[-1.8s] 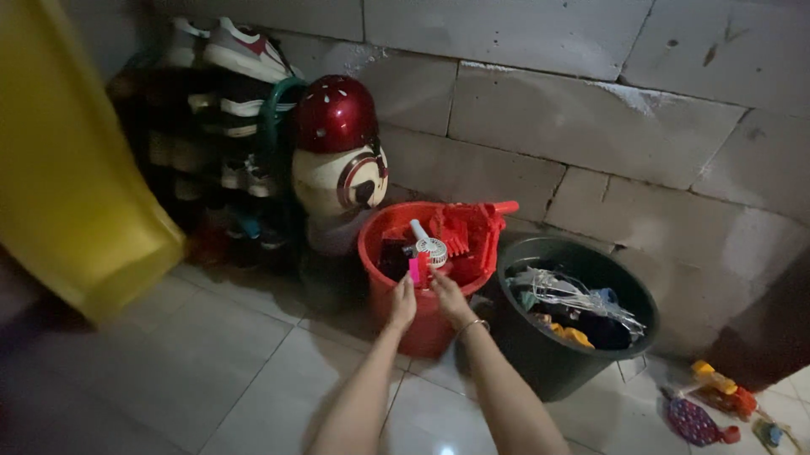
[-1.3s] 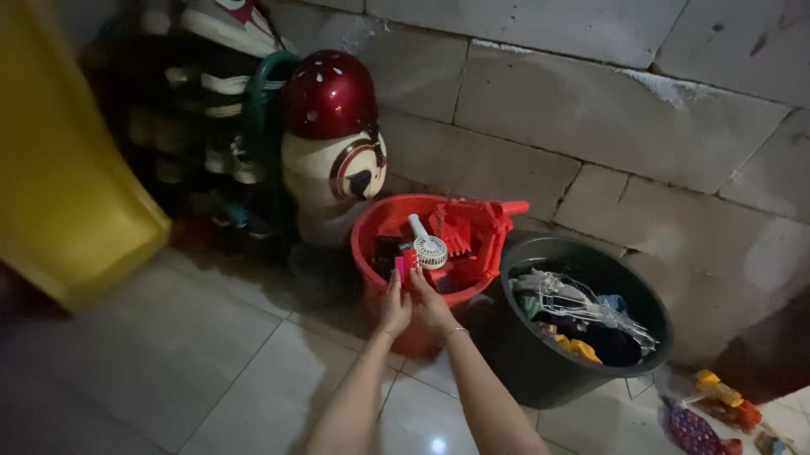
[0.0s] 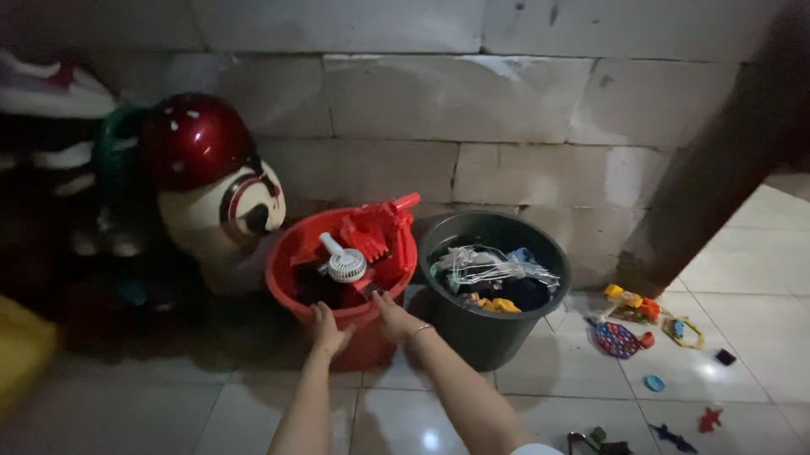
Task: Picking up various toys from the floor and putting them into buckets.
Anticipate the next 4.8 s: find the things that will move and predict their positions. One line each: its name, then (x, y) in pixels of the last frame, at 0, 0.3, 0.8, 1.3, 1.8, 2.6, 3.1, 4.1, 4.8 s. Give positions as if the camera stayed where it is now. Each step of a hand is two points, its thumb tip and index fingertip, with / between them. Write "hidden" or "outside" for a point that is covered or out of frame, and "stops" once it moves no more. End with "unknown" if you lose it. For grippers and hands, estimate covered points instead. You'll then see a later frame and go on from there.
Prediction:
thin dark toy glasses frame: (576, 440) (576, 440) (576, 440) (576, 440) (576, 440) (573, 440) (590, 423) (541, 298) (356, 258)
left hand: (353, 322)/(320, 294) (372, 262)/(353, 244) (602, 272)/(589, 247) (631, 358)/(622, 339) (580, 413)/(576, 416) (583, 445)/(575, 440) (598, 429)/(595, 425) (538, 322)/(531, 315) (356, 271)/(351, 268)
right hand: (386, 320)/(377, 286) (446, 263)/(442, 241) (717, 306)/(730, 280) (735, 374)/(742, 361) (644, 420)/(644, 415) (613, 438)/(616, 432) (634, 430)/(637, 427) (593, 327)/(596, 324) (376, 275)/(374, 269)

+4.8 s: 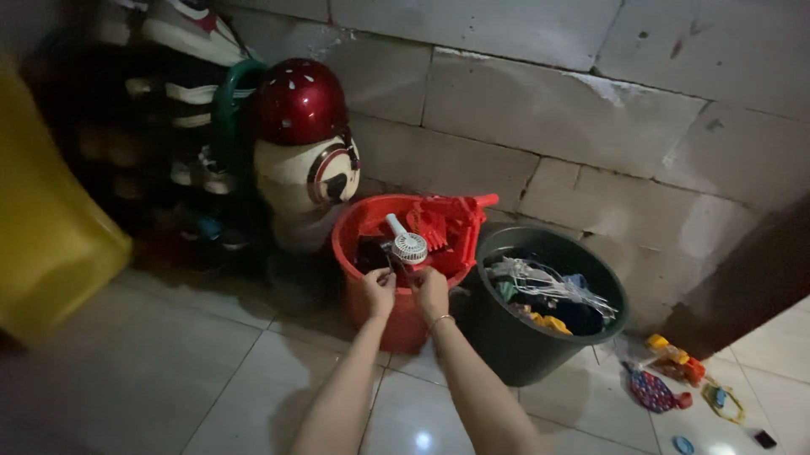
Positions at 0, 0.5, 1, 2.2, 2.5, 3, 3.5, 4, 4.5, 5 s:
dark brown rectangular toy piece: outside outside outside outside outside outside outside outside outside (677, 410)
left hand: (395, 273)/(391, 270) (385, 276)/(380, 270) (421, 270)/(418, 267) (622, 437)/(617, 434) outside outside outside outside outside (679, 432)/(679, 412)
right hand: (413, 281)/(412, 275) (409, 278)/(405, 264) (463, 287)/(468, 277) outside outside outside outside outside outside outside/(734, 437)

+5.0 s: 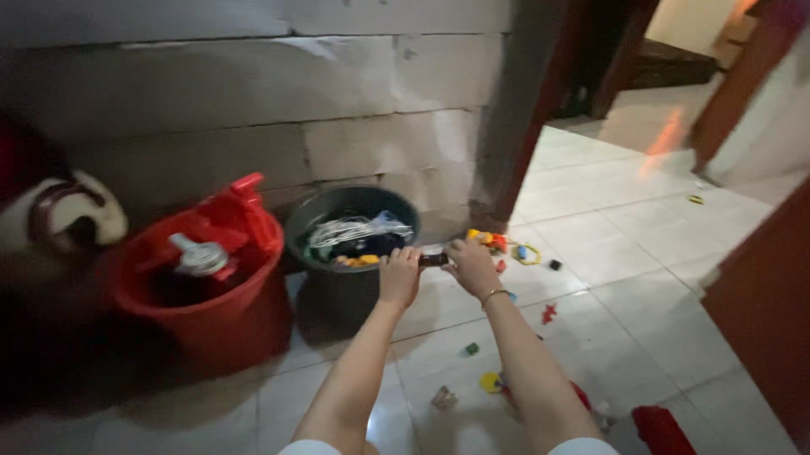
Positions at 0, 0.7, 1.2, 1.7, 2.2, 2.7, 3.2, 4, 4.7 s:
dark brown rectangular toy piece: (433, 259) (262, 264) (217, 285) hidden hidden hidden hidden hidden hidden
left hand: (422, 269)/(418, 257) (245, 277)/(235, 263) (197, 292)/(190, 282) (201, 294)/(201, 286) (207, 296)/(198, 286) (206, 305)/(196, 295) (289, 256)/(275, 244) (478, 266)/(474, 257) (488, 319)/(486, 319)
right hand: (443, 270)/(446, 254) (259, 269)/(255, 254) (219, 283)/(216, 277) (228, 286)/(228, 280) (242, 281)/(237, 274) (250, 313)/(248, 288) (345, 269)/(349, 252) (525, 275)/(534, 267) (519, 319)/(523, 314)

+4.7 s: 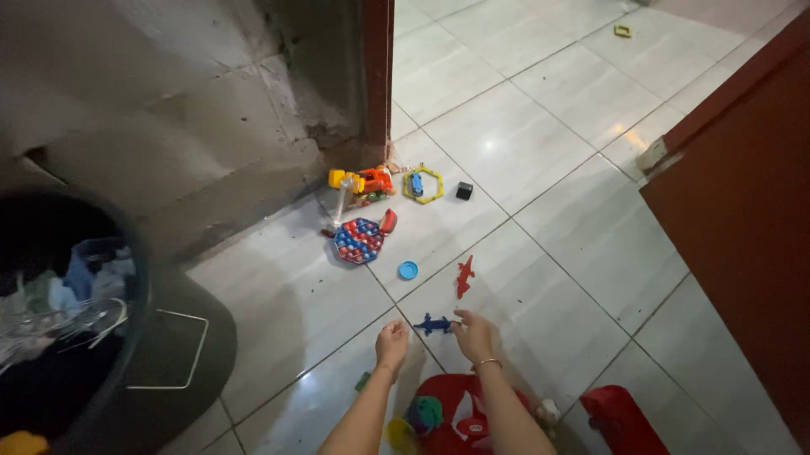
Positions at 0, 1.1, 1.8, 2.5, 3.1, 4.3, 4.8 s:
blue toy crocodile: (434, 325) (432, 291) (121, 424) outside outside hidden hidden
left hand: (405, 325)/(402, 320) (404, 300)/(409, 300) (87, 426)/(94, 424) outside outside outside (240, 281)/(277, 253)
right hand: (451, 324)/(455, 310) (441, 296)/(442, 289) outside outside outside outside (428, 264)/(419, 245)

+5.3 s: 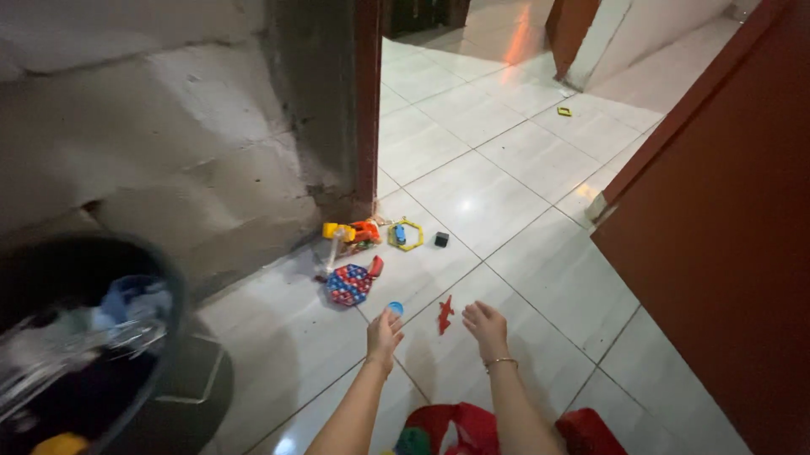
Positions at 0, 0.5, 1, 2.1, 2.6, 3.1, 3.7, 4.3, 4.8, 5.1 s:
red toy crocodile: (445, 315) (445, 315) (445, 309) hidden (190, 454) outside outside hidden hidden hidden
left hand: (386, 305)/(397, 309) (436, 340)/(432, 326) (430, 352)/(434, 330) (390, 402)/(381, 389) (209, 454)/(201, 438) outside outside outside outside outside
right hand: (474, 302)/(474, 298) (451, 313)/(458, 308) (441, 319)/(447, 317) (386, 430)/(390, 427) outside outside outside outside outside outside

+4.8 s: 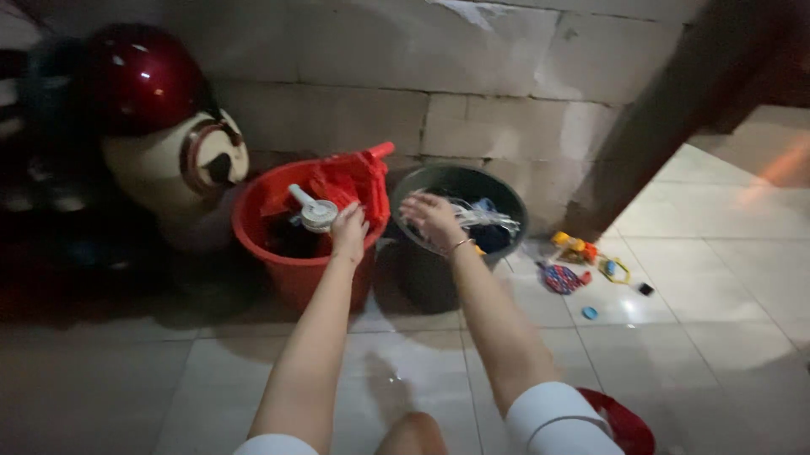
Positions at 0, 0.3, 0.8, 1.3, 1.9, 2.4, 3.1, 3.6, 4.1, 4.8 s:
small green toy block: (539, 359) (539, 359) (539, 359) (539, 359) (539, 359) (550, 354) (562, 332) (568, 290) (472, 243) (316, 231)
left hand: (359, 208)/(359, 200) (458, 203)/(459, 194) (549, 243)/(550, 242) (538, 303)/(542, 310) (523, 344)/(528, 352) (534, 348)/(540, 355) (550, 322)/(552, 331) (545, 281)/(552, 282) (453, 232)/(462, 232) (294, 224)/(306, 218)
right hand: (411, 202)/(408, 195) (536, 204)/(531, 198) (635, 241)/(627, 239) (617, 310)/(607, 310) (576, 349)/(566, 348) (569, 354)/(559, 353) (576, 333)/(565, 332) (584, 289)/(571, 285) (489, 237)/(477, 239) (333, 220)/(325, 227)

